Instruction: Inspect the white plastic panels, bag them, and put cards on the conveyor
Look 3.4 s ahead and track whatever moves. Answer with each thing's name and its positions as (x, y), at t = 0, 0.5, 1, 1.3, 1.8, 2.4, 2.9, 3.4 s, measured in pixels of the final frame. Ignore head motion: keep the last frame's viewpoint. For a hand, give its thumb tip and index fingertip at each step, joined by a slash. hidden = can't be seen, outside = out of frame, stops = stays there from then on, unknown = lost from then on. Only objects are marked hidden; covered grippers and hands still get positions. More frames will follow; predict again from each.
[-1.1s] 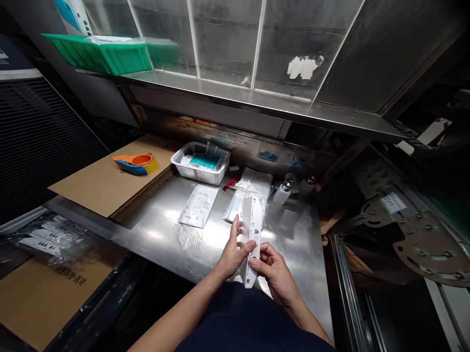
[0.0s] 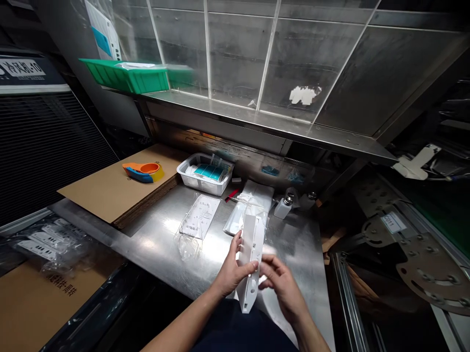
white plastic panel: (251, 260) (254, 273) (250, 252) (243, 257) (223, 235) (215, 226) (202, 228) (195, 238)
left hand: (255, 262)/(240, 232) (258, 275)/(242, 238) (253, 273)/(238, 230) (237, 272)/(232, 240) (210, 214)/(231, 223) (199, 219)/(219, 210) (193, 223)/(216, 209) (184, 235)/(199, 227)
right hand: (262, 262)/(259, 258) (253, 252)/(255, 246) (259, 243)/(266, 264) (247, 284)/(244, 290) (260, 270)/(257, 267) (235, 268)/(228, 266) (212, 270)/(210, 264) (247, 240)/(244, 236)

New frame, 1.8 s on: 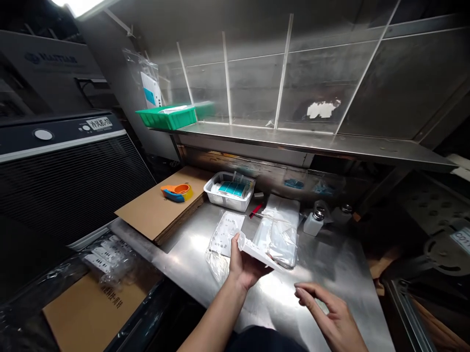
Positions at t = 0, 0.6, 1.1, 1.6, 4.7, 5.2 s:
white plastic panel: (258, 254) (256, 246) (241, 252) (232, 255) (328, 279) (328, 279)
white plastic panel: hidden hidden hidden hidden outside (335, 246)
left hand: (241, 231)/(261, 240) (232, 237)/(249, 227) (227, 241)/(247, 227) (218, 251)/(230, 244) unknown
right hand: (301, 294)/(296, 291) (274, 290)/(265, 288) (251, 290)/(247, 284) (279, 258)/(275, 254) outside (407, 241)/(392, 228)

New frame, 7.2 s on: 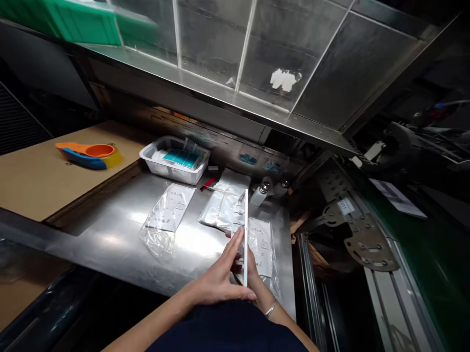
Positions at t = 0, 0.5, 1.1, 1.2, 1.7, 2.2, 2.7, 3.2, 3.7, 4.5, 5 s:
white plastic panel: (245, 238) (238, 232) (223, 245) (222, 247) (222, 259) (224, 268) (224, 268) (223, 270) (221, 250) (198, 227) (184, 241)
left hand: (254, 298)/(243, 233) (232, 246)/(232, 226) (227, 246)/(215, 219) (228, 247)/(214, 219) (231, 261)/(214, 225) (232, 268)/(218, 229) (232, 269)/(218, 231) (231, 271)/(218, 232) (219, 273)/(220, 232) (170, 209)/(197, 213) (170, 226)/(190, 226)
right hand: (246, 232)/(228, 235) (250, 233)/(236, 233) (221, 262)/(224, 259) (223, 264)/(224, 260) (227, 233)/(232, 235) (225, 252)/(228, 236) (229, 239)/(234, 242) (223, 253)/(228, 240) (225, 274)/(219, 266) (218, 274)/(216, 280) (231, 222)/(225, 215)

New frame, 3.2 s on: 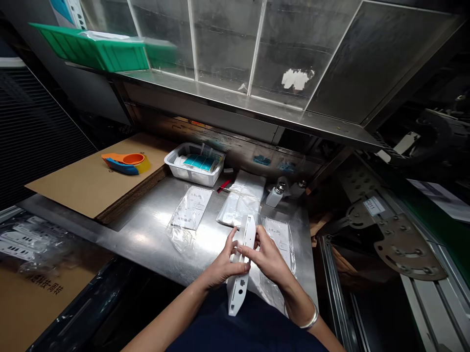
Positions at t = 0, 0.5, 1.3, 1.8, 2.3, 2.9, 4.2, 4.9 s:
white plastic panel: (242, 264) (239, 245) (217, 223) (205, 236) (212, 236) (219, 237) hidden hidden
clear plastic bag: hidden hidden hidden hidden (243, 213) (223, 227) hidden hidden
left hand: (249, 265)/(235, 228) (238, 267)/(237, 227) (193, 206)/(216, 210) (192, 222)/(209, 223) unknown
right hand: (242, 248)/(246, 236) (244, 267)/(238, 258) (237, 268)/(235, 273) (247, 220)/(241, 213) (257, 200)/(253, 206) (232, 219)/(227, 218) (208, 300)/(201, 275) outside

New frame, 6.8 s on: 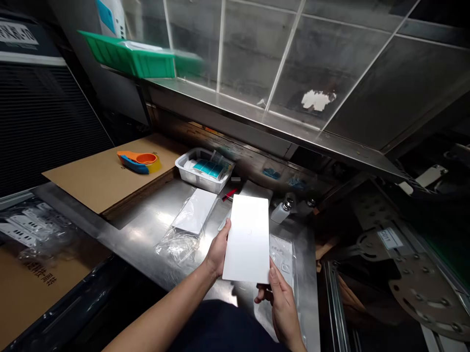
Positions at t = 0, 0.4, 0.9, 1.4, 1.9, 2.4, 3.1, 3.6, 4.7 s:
white plastic panel: (248, 239) (246, 239) (273, 250) (269, 257) (253, 257) (247, 266) (246, 276) (246, 279) (247, 280)
left hand: (232, 220)/(253, 228) (230, 221)/(250, 229) (281, 300)/(271, 244) (269, 278)/(267, 250) (238, 256)/(246, 258) (252, 270)/(238, 239) (251, 279)/(238, 244) (250, 282)/(241, 246) (251, 285)/(242, 246)
right hand: (274, 269)/(267, 257) (273, 271)/(266, 258) (272, 250)/(256, 253) (278, 259)/(262, 255) (256, 281)/(254, 265) (248, 294)/(245, 274) (255, 286)/(254, 271) (255, 276)/(253, 278) (255, 279)/(255, 282)

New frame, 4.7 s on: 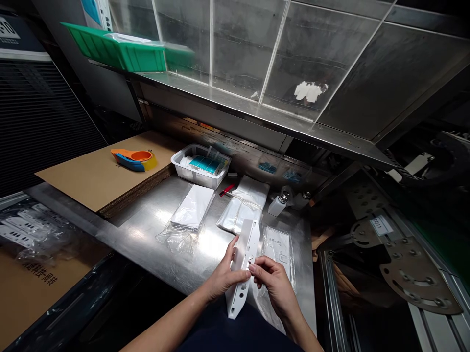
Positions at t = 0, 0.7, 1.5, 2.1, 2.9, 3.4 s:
white plastic panel: (243, 268) (243, 268) (243, 268) (235, 262) (217, 230) (204, 219)
left hand: (247, 272)/(238, 237) (247, 274)/(238, 238) (248, 272)/(238, 237) (230, 294)/(231, 247) (198, 214)/(216, 219) (194, 219)/(211, 209)
right hand: (251, 266)/(251, 269) (252, 266)/(252, 271) (252, 265)/(252, 270) (238, 289)/(233, 293) (230, 297)/(225, 304) (221, 255)/(212, 251)

